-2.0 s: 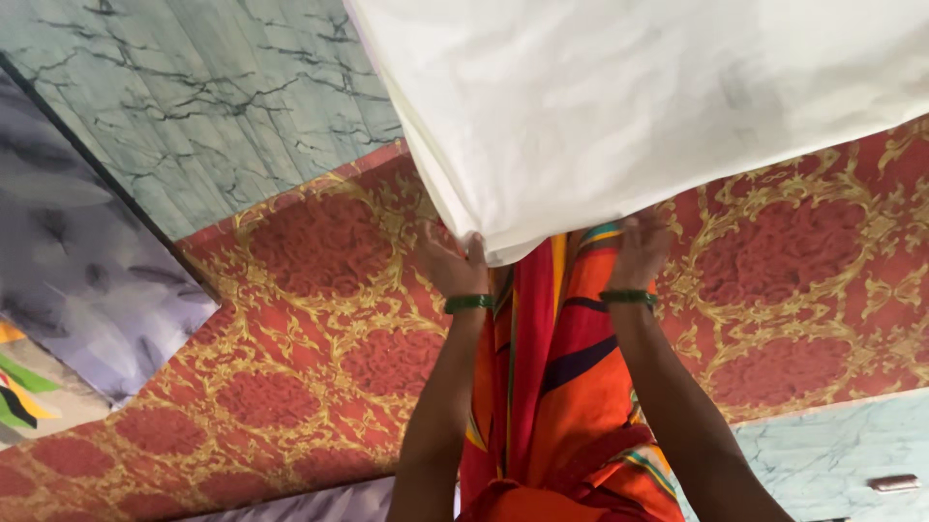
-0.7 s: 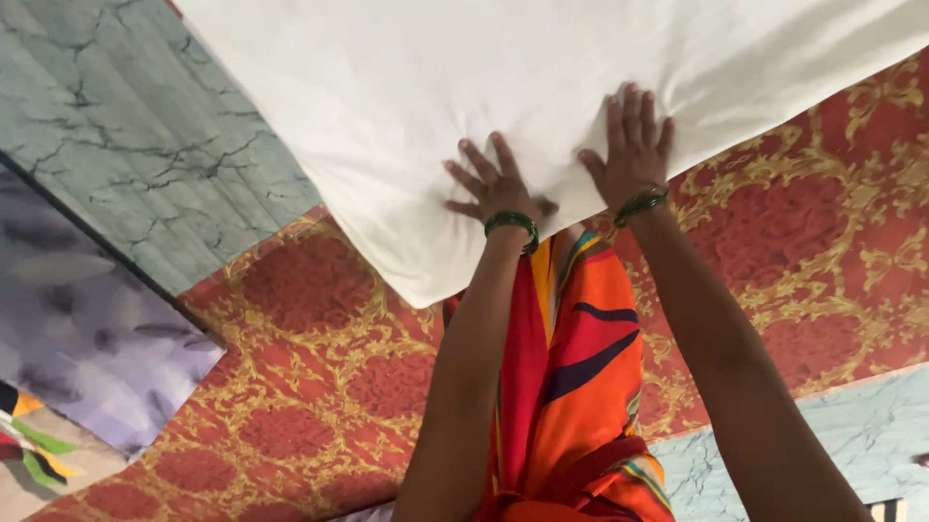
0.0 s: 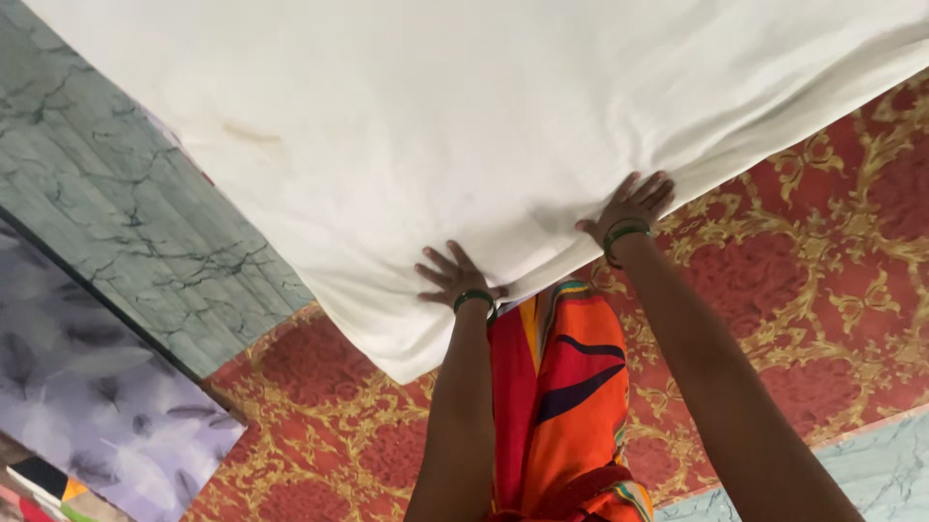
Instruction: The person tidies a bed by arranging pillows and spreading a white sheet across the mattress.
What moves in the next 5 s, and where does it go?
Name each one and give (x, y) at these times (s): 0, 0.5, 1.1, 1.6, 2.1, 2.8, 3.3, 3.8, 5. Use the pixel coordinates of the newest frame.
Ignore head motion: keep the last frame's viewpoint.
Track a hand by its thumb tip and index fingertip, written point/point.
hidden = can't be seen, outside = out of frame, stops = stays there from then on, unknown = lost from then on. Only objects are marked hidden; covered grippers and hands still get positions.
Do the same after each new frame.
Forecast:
white bed sheet: (479, 116) (463, 22) (502, 6) outside stops
left hand: (506, 295)/(445, 242) (501, 296)/(446, 247) (501, 294)/(444, 244) (648, 277)/(630, 217) (635, 352)/(606, 301) (564, 363)/(553, 318) (726, 339)/(746, 291) outside outside
right hand: (579, 222)/(640, 172) (577, 227)/(636, 178) (576, 224)/(632, 174) (638, 257)/(637, 206) (637, 356)/(621, 304) (567, 386)/(559, 326) (724, 374)/(758, 299) (913, 298)/outside outside

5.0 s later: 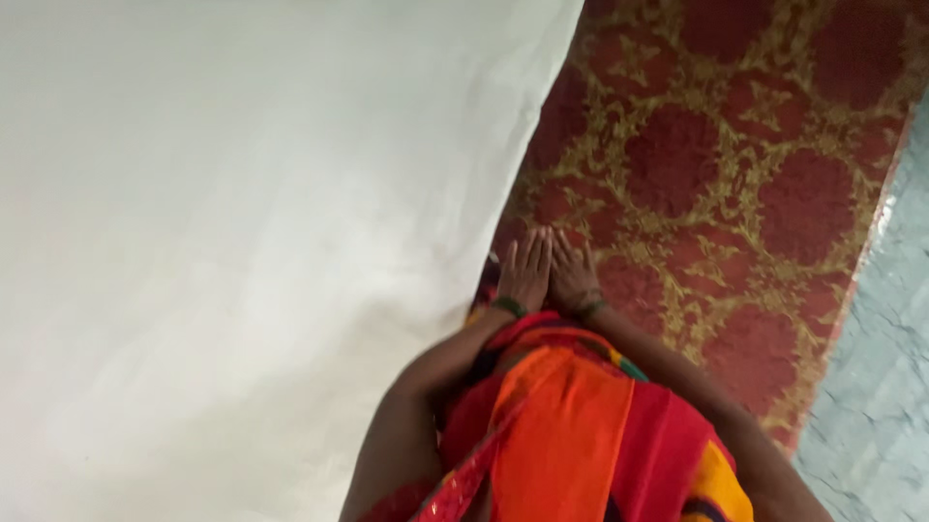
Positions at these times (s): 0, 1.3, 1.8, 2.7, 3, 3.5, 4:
white bed sheet: (218, 232) (218, 232) (218, 232) (301, 90) (318, 76) (323, 78) (347, 15)
left hand: (547, 274)/(546, 242) outside outside (635, 15)/(614, 16) (627, 13)/(612, 16) (627, 34)/(604, 34) outside
right hand: (539, 287)/(543, 245) (610, 12)/outside outside outside outside outside outside

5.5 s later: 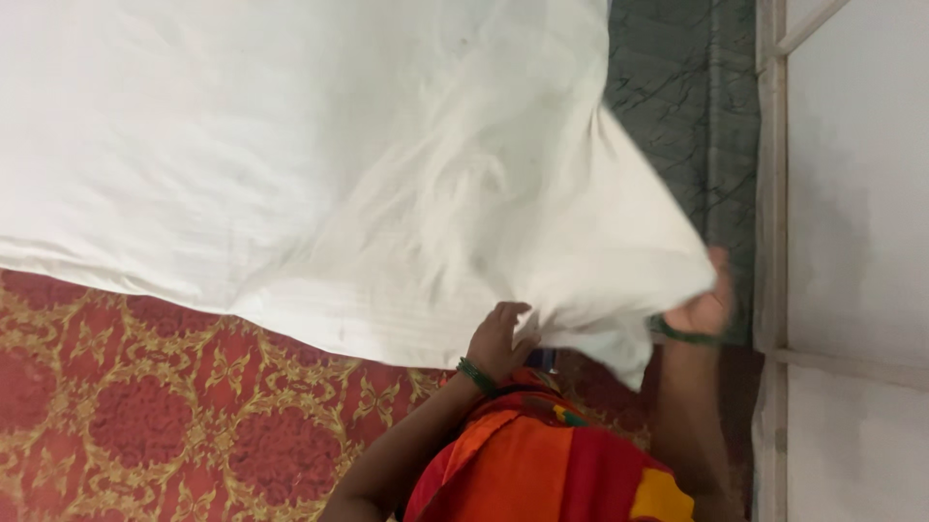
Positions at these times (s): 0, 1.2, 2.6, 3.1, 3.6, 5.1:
white bed sheet: (334, 167) (277, 167) (216, 161) (232, 147) (225, 139) (282, 89)
left hand: (535, 335)/(525, 308) (479, 350)/(477, 322) (392, 299)/(379, 270) (229, 286)/(248, 257) (390, 259)/(400, 255) (374, 172)/(366, 156)
right hand: (717, 268)/(704, 264) (497, 290)/(493, 268) (411, 300)/(420, 254) (447, 263)/(445, 233) (453, 229)/(433, 250) (455, 204)/(453, 212)

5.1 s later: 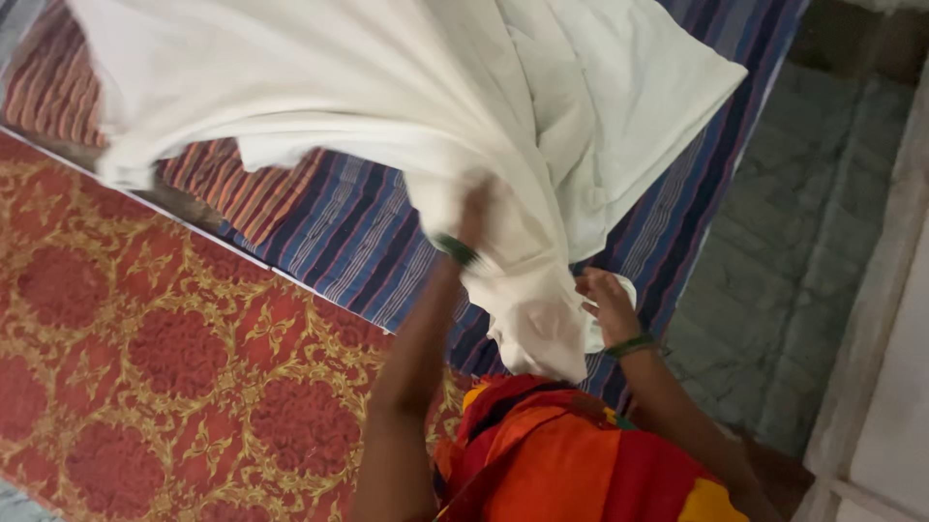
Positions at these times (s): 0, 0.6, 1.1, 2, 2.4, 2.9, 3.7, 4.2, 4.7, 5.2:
white bed sheet: (450, 101) (480, 121) (436, 145) (322, 121) (329, 92) (352, 98) (308, 68) (246, 85) (363, 108) (396, 145)
left hand: (515, 210)/(509, 190) (532, 306)/(538, 297) (349, 204)/(376, 201) (284, 231)/(324, 238) (245, 168)/(300, 172) (280, 124)/(295, 130) (274, 237)/(292, 229) (200, 135)/(230, 142) (297, 137)/(311, 137) (332, 280)/(356, 285)
right hand: (592, 269)/(579, 270) (535, 259)/(529, 260) (441, 301)/(439, 295) (263, 255)/(263, 232) (326, 209)/(332, 189) (277, 268)/(290, 231) (254, 127)/(254, 128) (208, 224)/(198, 208) (280, 212)/(302, 211) (348, 254)/(365, 250)

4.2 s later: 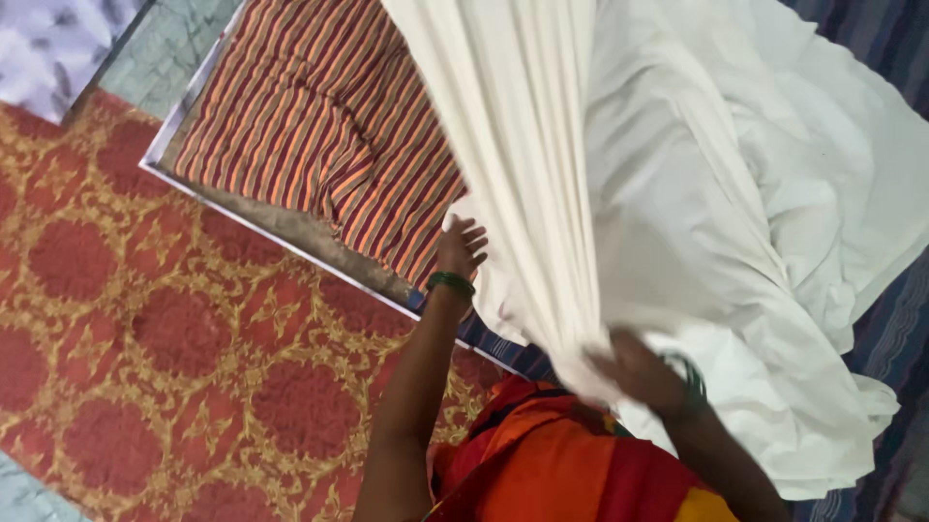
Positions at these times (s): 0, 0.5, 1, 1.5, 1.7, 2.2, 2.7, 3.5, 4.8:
white bed sheet: (668, 218) (693, 213) (720, 252) (716, 257) (711, 249) (603, 264) (500, 213) (408, 111) (386, 143)
left hand: (456, 217)/(473, 222) (559, 222)/(566, 221) (665, 405)/(691, 411) (589, 343)/(586, 317) (539, 313)/(550, 305) (452, 365)/(459, 344) (384, 324)/(378, 300) (268, 183)/(266, 165) (221, 168)/(219, 162)
right hand: (597, 363)/(586, 345) (627, 334)/(628, 326) (622, 354)/(632, 347) (650, 362)/(642, 340) (607, 360)/(650, 296) (439, 362)/(461, 331) (389, 291)/(398, 265) (307, 170)/(308, 170) (278, 176)/(289, 178)

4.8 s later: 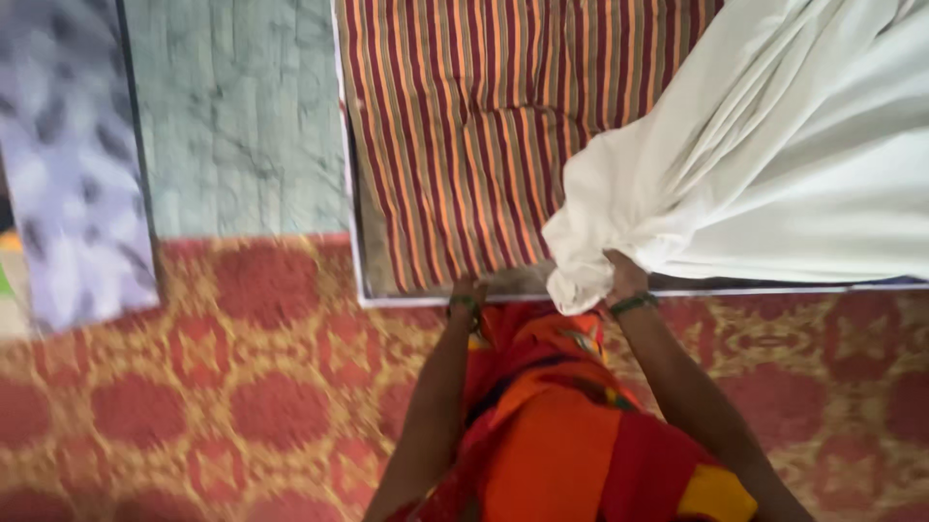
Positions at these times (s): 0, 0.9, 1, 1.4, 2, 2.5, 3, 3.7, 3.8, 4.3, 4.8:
white bed sheet: (784, 152) (664, 165) (661, 169) (658, 188) (615, 220) (649, 191) stops
red and orange striped mattress: (523, 101) (476, 122) (474, 121) (465, 124) (517, 43) stops
left hand: (492, 274)/(474, 268) (421, 249)/(400, 261) (422, 255)/(399, 256) (390, 279)/(375, 271) (421, 291)/(427, 261) (263, 264)/(267, 234) (234, 167)/(235, 137) outside outside outside outside
right hand: (605, 252)/(601, 246) (507, 262)/(513, 256) (506, 263)/(515, 256) (517, 270)/(527, 256) (402, 313)/(411, 294) (263, 274)/(270, 242) (227, 178)/(236, 142) outside outside outside outside

